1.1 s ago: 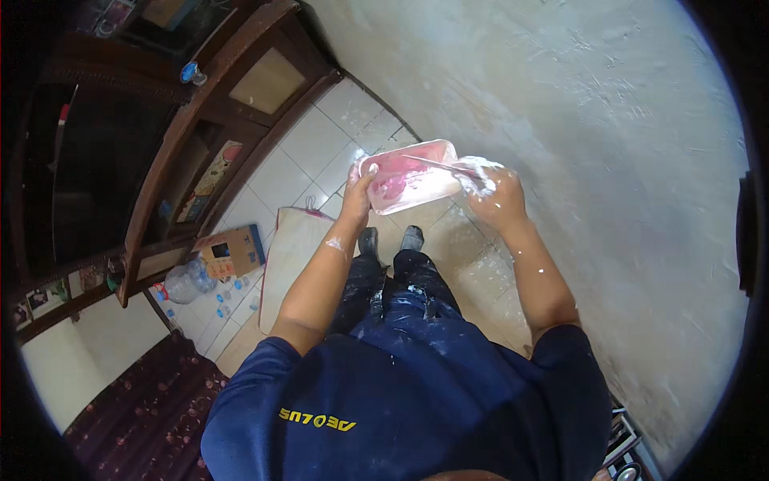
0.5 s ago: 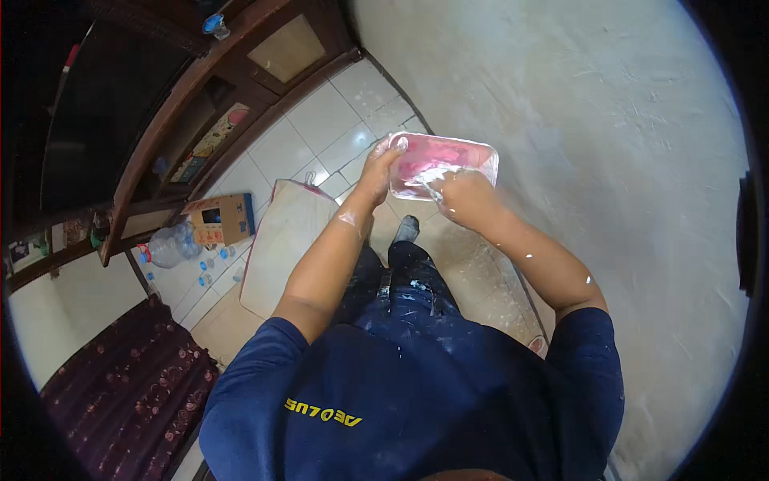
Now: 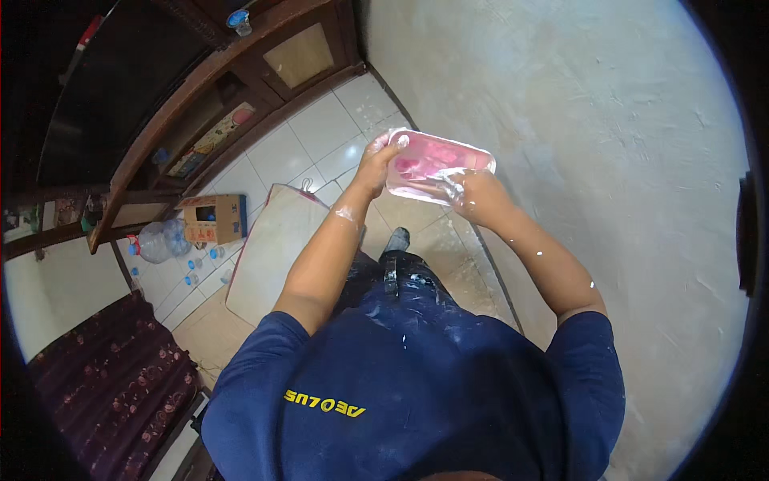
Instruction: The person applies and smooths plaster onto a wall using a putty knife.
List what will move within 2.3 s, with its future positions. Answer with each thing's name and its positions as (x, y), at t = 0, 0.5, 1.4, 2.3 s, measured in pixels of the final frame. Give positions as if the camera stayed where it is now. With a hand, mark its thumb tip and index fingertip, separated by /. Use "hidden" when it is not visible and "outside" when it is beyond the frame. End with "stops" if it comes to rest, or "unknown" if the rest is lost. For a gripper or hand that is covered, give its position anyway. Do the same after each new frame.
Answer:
pink plastic plaster tray: (437, 167) (430, 171) (370, 189) (403, 202)
putty knife: (442, 186) (451, 162) (547, 159) (541, 163)
left hand: (402, 142)/(408, 135) (397, 147)/(404, 140) (336, 173)/(344, 168) (372, 187)/(377, 181)
right hand: (459, 192)/(451, 179) (460, 174)/(458, 161) (559, 177)/(555, 170) (551, 178)/(547, 173)

